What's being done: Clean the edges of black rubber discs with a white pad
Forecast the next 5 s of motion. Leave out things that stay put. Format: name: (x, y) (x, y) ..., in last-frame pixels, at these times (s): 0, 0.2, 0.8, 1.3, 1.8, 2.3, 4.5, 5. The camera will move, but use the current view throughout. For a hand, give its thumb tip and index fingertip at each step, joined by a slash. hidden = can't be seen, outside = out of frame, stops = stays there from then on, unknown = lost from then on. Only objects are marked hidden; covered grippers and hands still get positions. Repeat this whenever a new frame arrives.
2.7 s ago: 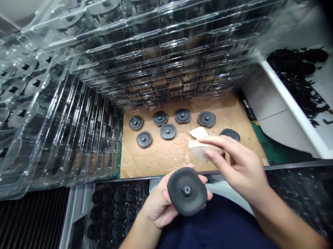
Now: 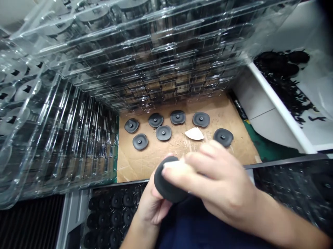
black rubber disc: (170, 181) (173, 183) (176, 191) (163, 178) (169, 177) (163, 165) (168, 223) (152, 215)
white wedge-shaped pad: (174, 166) (178, 151) (160, 174) (191, 208) (164, 172) (185, 162) hidden (182, 171)
left hand: (176, 180)/(173, 157) (170, 190)/(174, 163) (163, 189)/(176, 166) (160, 194)/(159, 159) (167, 195)/(164, 159) (156, 172)/(161, 152) (161, 239)/(164, 191) (143, 243)/(148, 187)
right hand: (187, 174)/(168, 179) (186, 151)/(170, 152) (184, 175)/(162, 179) (188, 194)/(176, 197) (187, 187)/(165, 186) (189, 157)/(182, 155) (170, 217)/(150, 219) (183, 170)/(174, 162)

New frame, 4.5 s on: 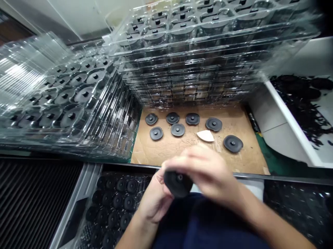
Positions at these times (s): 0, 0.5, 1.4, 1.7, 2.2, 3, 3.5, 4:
black rubber disc: (178, 181) (168, 172) (171, 165) (172, 163) (170, 162) (174, 160) (176, 169) (179, 169)
white wedge-shaped pad: hidden (193, 153) (166, 156) (177, 148) (174, 150) (182, 144) stops
left hand: (174, 184)/(177, 163) (162, 182)/(165, 156) unknown
right hand: (184, 168)/(169, 170) (194, 153)/(186, 148) (176, 151)/(164, 159) (181, 144)/(173, 143) (179, 152)/(172, 146) (188, 151)/(184, 148) (181, 170)/(174, 167) (186, 174)/(183, 170)

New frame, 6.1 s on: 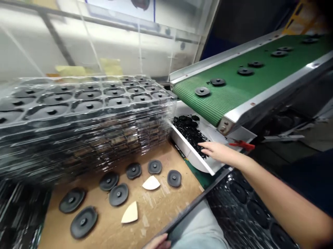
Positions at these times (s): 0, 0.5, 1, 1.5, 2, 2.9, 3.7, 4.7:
white wedge-shaped pad: (130, 213) (130, 213) (130, 213) (130, 213) (130, 221) (133, 216) (128, 214) (137, 211)
black rubber disc: (202, 91) (199, 93) (155, 153) outside outside (112, 242) (113, 248) outside
right hand: (204, 150)/(198, 147) (194, 97)/(195, 85) (162, 167)/(147, 134) outside/(119, 232) (131, 230)/(128, 221) (136, 237)/(123, 238) (133, 230)/(120, 234) (143, 236)/(130, 239)

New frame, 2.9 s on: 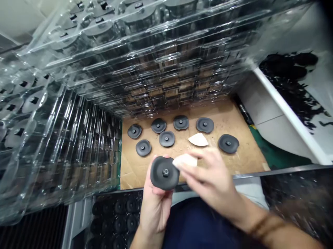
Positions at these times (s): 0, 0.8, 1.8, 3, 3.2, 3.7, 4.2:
white wedge-shaped pad: (185, 162) (180, 158) (192, 161) (211, 175) (183, 170) (197, 201) (175, 207)
black rubber disc: (165, 173) (165, 177) (176, 184) (175, 175) (181, 185) (180, 185) (193, 232)
left hand: (160, 184)/(156, 159) (152, 184)/(158, 161) (164, 185)/(166, 162) (163, 181)/(168, 157) (174, 184)/(173, 160) (180, 195)/(174, 161) (189, 192)/(201, 194)
right hand: (187, 180)/(174, 174) (184, 174)/(172, 171) (197, 185)/(184, 182) (209, 161)/(202, 165) (195, 178)/(183, 169) (195, 193)/(182, 194) (184, 200)/(170, 203)

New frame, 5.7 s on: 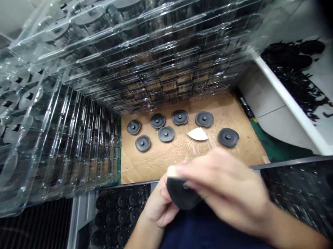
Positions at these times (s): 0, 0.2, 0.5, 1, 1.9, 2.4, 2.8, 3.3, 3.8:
white wedge-shaped pad: (174, 171) (186, 184) (199, 199) (206, 171) (197, 179) (160, 181) (186, 157) (190, 164) (180, 203)
black rubber disc: (184, 190) (178, 182) (171, 174) (172, 174) (182, 177) (179, 179) (177, 181) (173, 171) (171, 176)
right hand: (196, 172)/(180, 164) (184, 171)/(168, 169) (193, 184)/(181, 185) (204, 164)/(196, 159) (197, 178)/(184, 180) (182, 172)/(165, 177) (189, 159)/(181, 151) (187, 162)/(180, 159) (176, 191)/(161, 188)

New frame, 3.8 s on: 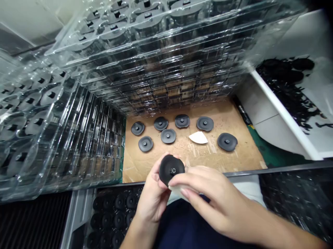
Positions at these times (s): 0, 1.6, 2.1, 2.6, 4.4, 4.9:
white wedge-shaped pad: (180, 191) (184, 163) (172, 163) (172, 151) hidden hidden
black rubber disc: (172, 171) (184, 183) (182, 183) (173, 172) (171, 168) (177, 171)
left hand: (179, 172)/(174, 152) (186, 186)/(193, 170) (178, 183)/(182, 159) (170, 184)/(170, 155) (157, 170)/(172, 153) (167, 168)/(178, 162)
right hand: (177, 180)/(163, 178) (191, 162)/(183, 158) (182, 169)/(168, 173) (185, 151)/(171, 155) (192, 158)/(185, 157) (176, 158)/(165, 166)

